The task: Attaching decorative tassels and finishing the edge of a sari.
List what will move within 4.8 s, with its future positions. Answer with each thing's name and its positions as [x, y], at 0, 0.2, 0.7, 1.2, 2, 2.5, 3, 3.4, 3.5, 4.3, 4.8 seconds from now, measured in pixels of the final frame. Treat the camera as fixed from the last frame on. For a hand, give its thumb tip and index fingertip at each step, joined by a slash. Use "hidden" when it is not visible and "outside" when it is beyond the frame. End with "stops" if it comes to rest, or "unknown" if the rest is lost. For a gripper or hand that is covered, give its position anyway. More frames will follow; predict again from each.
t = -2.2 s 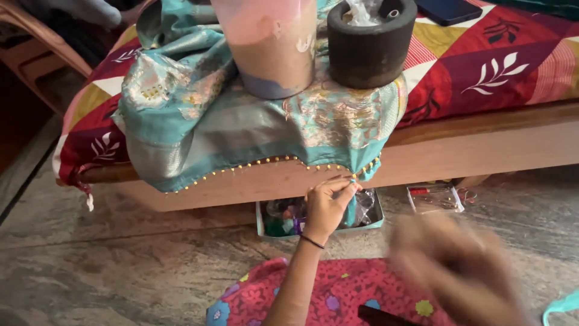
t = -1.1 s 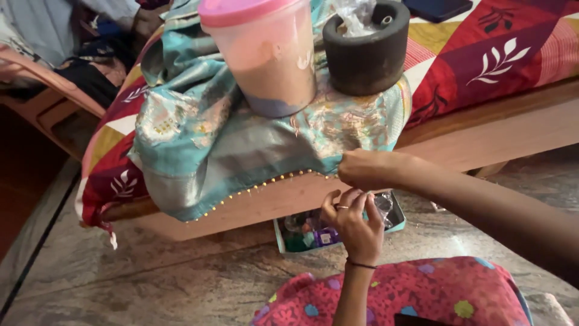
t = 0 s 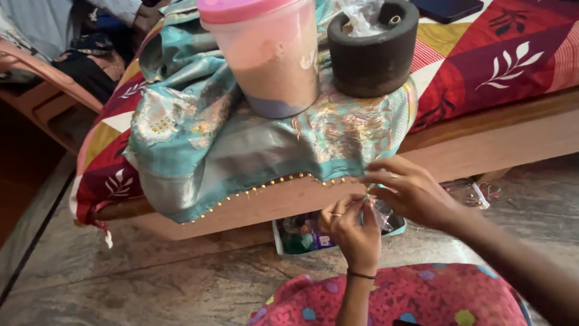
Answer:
short tuft of teal thread: hidden hidden hidden [388, 234] [382, 229] [373, 236] [394, 230] [389, 245] [393, 244] [391, 240] hidden
left hand: [370, 201]/[367, 196] [370, 203]/[370, 201] [373, 201]/[369, 196] [379, 206]/[382, 206] [378, 204]/[375, 205] [381, 206]/[379, 205] [381, 206]/[381, 198] [384, 203]/[384, 200] [385, 204]/[383, 201] [376, 197]/[376, 199] [381, 200]/[378, 199]
right hand: [372, 202]/[368, 195] [379, 205]/[373, 195] [361, 192]/[360, 188] [386, 209]/[381, 199] [388, 197]/[386, 193] [387, 198]/[381, 200] [397, 198]/[389, 197] [395, 201]/[394, 199] [395, 199]/[393, 197] [392, 206]/[394, 192] [390, 208]/[389, 197]

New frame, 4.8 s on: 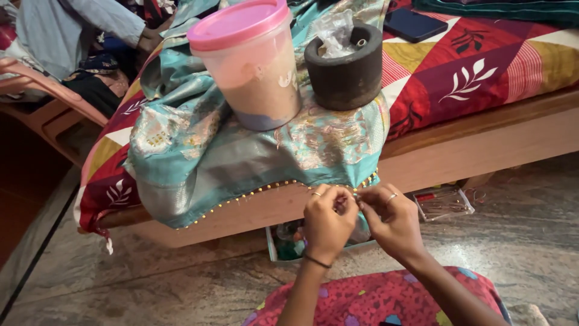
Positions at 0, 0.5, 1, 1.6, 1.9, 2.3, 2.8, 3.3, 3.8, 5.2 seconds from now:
left hand: [352, 198]/[349, 196] [345, 196]/[350, 202] [349, 201]/[351, 204] [357, 198]/[359, 198] [356, 197]/[355, 194] [342, 196]/[338, 193] [343, 199]/[339, 195] [343, 198]/[342, 199] [342, 192]/[344, 196] [348, 219]/[351, 218]
right hand: [360, 204]/[359, 194] [357, 205]/[358, 190] [363, 206]/[362, 201] [368, 206]/[367, 203] [369, 195]/[367, 191] [352, 197]/[351, 189] [352, 198]/[351, 189] [362, 203]/[357, 196] [368, 191]/[368, 190] unknown

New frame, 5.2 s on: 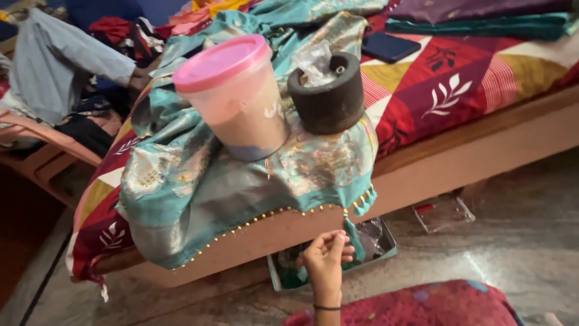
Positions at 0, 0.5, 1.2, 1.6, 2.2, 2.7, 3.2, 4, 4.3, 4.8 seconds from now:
black-handled scissors: hidden hidden [405, 277] [411, 274] [445, 270] [429, 236] [412, 231] [467, 291] hidden hidden
short tuft of teal thread: [355, 239] [355, 239] [355, 239] [355, 239] [355, 222] [350, 238] [350, 240] [333, 249] [326, 239] [306, 232]
left hand: [341, 235]/[344, 234] [333, 232]/[336, 231] [326, 226]/[328, 228] [330, 218]/[331, 218] [346, 207]/[350, 205] [345, 227]/[354, 229] [349, 229]/[358, 231] [332, 229]/[336, 230] [337, 232]/[345, 232] [314, 242]/[317, 242]

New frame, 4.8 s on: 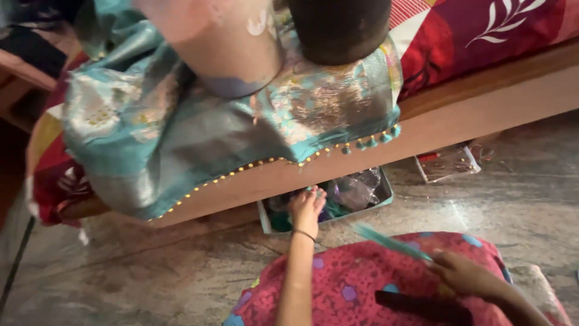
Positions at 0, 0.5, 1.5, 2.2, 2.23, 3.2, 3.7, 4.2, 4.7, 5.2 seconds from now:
teal silk sari with beaded edge: [223, 120] [225, 116] [237, 108] [236, 120] [236, 120] [229, 116] [233, 111] [225, 112] [230, 124] [234, 117]
teal thread skein with needle: [394, 245] [444, 266] stops
left hand: [314, 194]/[317, 193] [313, 180]/[311, 177] [344, 161]/[358, 152] [362, 158]/[376, 154] [363, 159]/[376, 156] [354, 155]/[368, 144] [371, 164]/[375, 161] [382, 167]/[381, 161] [363, 158]/[361, 146] [370, 158]/[370, 152]
right hand: [428, 264]/[431, 267] [468, 222]/[478, 199] [420, 132]/[409, 135] [390, 172]/[383, 163] [386, 176]/[379, 164] [410, 153]/[403, 141] [408, 142]/[400, 139] [398, 159]/[390, 153] [434, 174]/[427, 174] [431, 183]/[425, 183]

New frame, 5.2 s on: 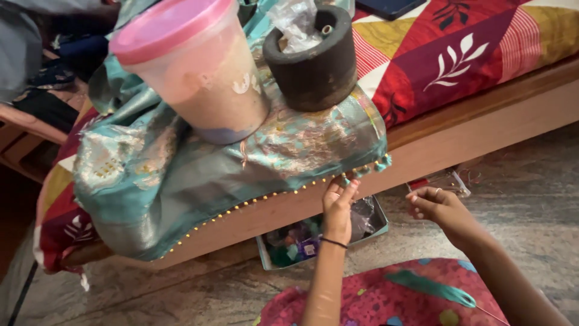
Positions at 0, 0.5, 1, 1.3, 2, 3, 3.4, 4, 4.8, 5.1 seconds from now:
teal silk sari with beaded edge: [217, 163] [220, 168] [224, 171] [221, 170] [215, 170] [222, 168] stops
left hand: [354, 183]/[354, 178] [357, 185]/[355, 179] [360, 191]/[358, 187] [357, 190]/[356, 188] [329, 182]/[374, 165] [340, 194]/[344, 183] [339, 189]/[334, 178] [333, 192]/[363, 176] [332, 191]/[337, 183] [342, 186]/[343, 183]
right hand: [416, 202]/[411, 202] [410, 201]/[405, 202] [385, 178]/[380, 170] [388, 172]/[381, 172] [408, 162]/[401, 165] [451, 249]/[445, 224] [498, 318]/[505, 324] [487, 313]/[487, 317] [364, 197]/[354, 179] [360, 202]/[356, 198]

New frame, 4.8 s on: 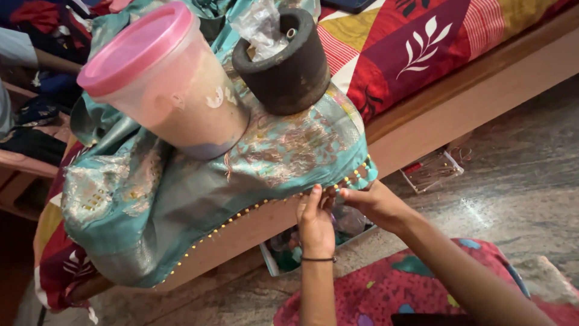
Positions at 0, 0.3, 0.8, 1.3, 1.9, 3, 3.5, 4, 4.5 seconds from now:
left hand: [313, 189]/[318, 180] [323, 183]/[325, 179] [322, 185]/[325, 178] [330, 191]/[333, 182] [339, 191]/[340, 171] [316, 195]/[346, 169] [313, 185]/[336, 165] [294, 181]/[348, 145] [289, 183]/[345, 148]
right hand: [345, 191]/[334, 174] [343, 195]/[339, 192] [342, 202]/[337, 205] [357, 180]/[346, 170] [370, 187]/[368, 166] [380, 165]/[372, 163] [392, 141]/[387, 146] [383, 143]/[382, 147] [383, 139]/[385, 143]

